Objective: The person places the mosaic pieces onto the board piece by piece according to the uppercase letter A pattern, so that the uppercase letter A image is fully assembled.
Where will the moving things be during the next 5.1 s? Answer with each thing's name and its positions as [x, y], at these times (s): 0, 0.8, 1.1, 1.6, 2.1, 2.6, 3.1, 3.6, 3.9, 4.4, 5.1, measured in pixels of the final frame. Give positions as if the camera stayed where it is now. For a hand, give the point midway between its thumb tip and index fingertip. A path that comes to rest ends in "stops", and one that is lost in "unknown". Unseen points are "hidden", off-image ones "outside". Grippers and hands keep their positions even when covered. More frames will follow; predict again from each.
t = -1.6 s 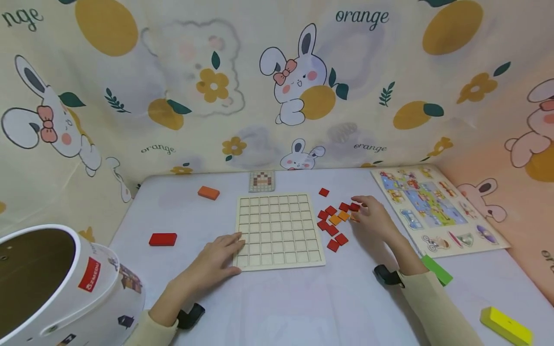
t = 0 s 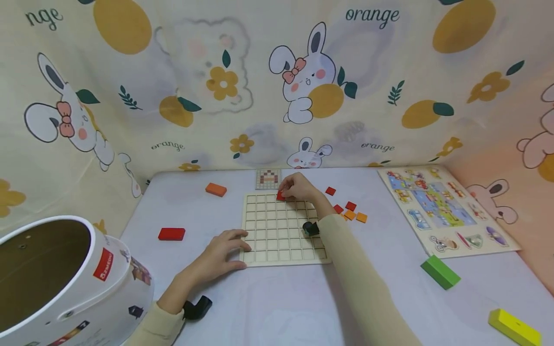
red square mosaic tile: [351, 206] [351, 206] [351, 206] [350, 205] [345, 201] [278, 199] [271, 204] stops
red square mosaic tile: [331, 191] [331, 191] [331, 191] [331, 191] [331, 191] [331, 191] [331, 191] [331, 191] [330, 191] [330, 190] [314, 187]
right hand: [286, 193] [299, 188] [341, 194] [352, 204] [345, 198] [284, 196] [275, 202] [288, 191] [323, 184] [331, 189] [318, 189]

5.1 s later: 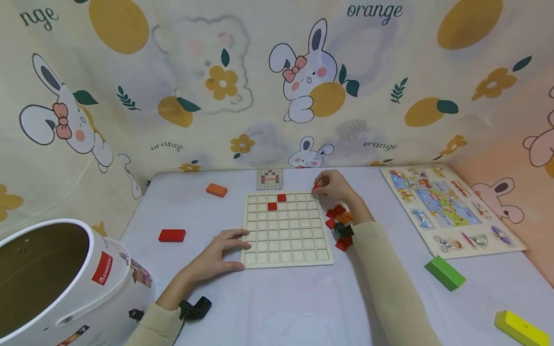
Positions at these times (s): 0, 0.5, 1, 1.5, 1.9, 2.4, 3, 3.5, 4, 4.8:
red square mosaic tile: [316, 187] [293, 205] stops
red square mosaic tile: [348, 240] [348, 240] [348, 240] [348, 240] [349, 238] [351, 240] [279, 207] [262, 214] stops
right hand: [320, 189] [296, 203] [298, 200] [338, 230] [351, 238] [352, 242] [285, 208] [266, 212] [269, 210] [338, 245]

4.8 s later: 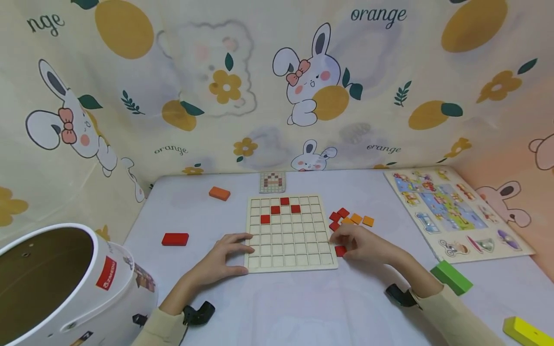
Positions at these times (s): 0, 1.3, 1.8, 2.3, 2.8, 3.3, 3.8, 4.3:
red square mosaic tile: [340, 251] [264, 224] stops
red square mosaic tile: [344, 232] [344, 232] [344, 232] [344, 232] [343, 233] [342, 233] [340, 234] [273, 232]
right hand: [342, 249] [269, 223] [270, 225] [272, 221] [312, 225] [344, 233] [340, 235] [279, 231]

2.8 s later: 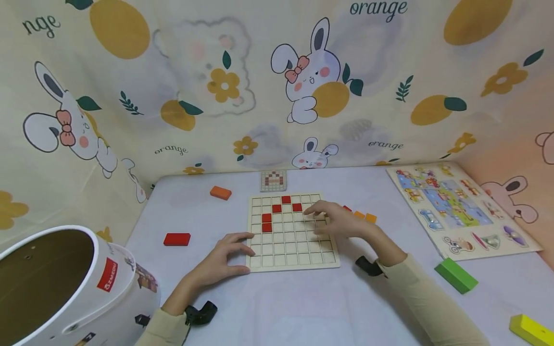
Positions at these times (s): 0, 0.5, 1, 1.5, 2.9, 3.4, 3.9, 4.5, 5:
red square mosaic tile: [345, 231] [344, 231] [342, 232] [274, 231] [266, 239] stops
right hand: [313, 224] [346, 231] [342, 233] [280, 230] [275, 258] [281, 242] [342, 204] [345, 209] [347, 211]

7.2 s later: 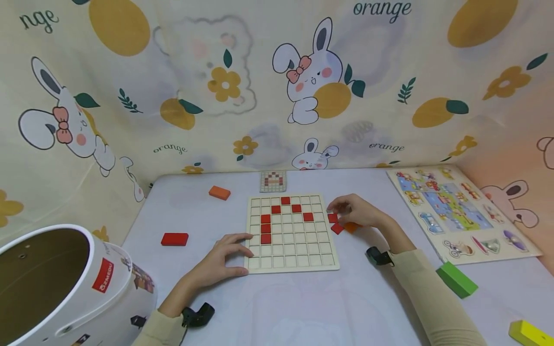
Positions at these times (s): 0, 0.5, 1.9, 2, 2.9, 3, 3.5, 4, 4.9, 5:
red square mosaic tile: [333, 218] [334, 218] [309, 228] stops
red square mosaic tile: [337, 229] [337, 229] [337, 229] [337, 229] [337, 229] [337, 229] [338, 230] [341, 231] [311, 234] [311, 236]
right hand: [338, 216] [337, 218] [312, 224] [313, 223] [313, 244] [314, 243] [335, 232] [344, 233] [316, 233] [316, 233]

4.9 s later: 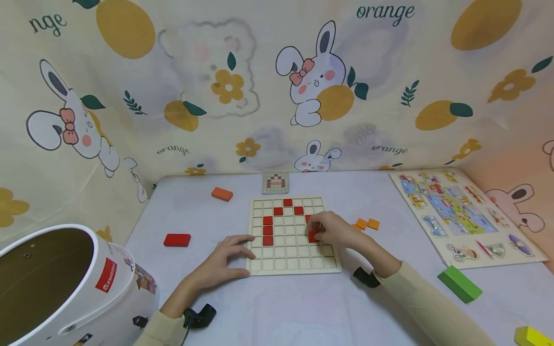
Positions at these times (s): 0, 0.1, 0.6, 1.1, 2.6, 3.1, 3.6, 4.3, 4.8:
orange square mosaic tile: [373, 224] [373, 224] [373, 224] [372, 224] [279, 228] stops
right hand: [318, 235] [318, 235] [327, 231] [372, 218] [282, 227] [282, 228] [295, 214] [364, 215] [359, 220]

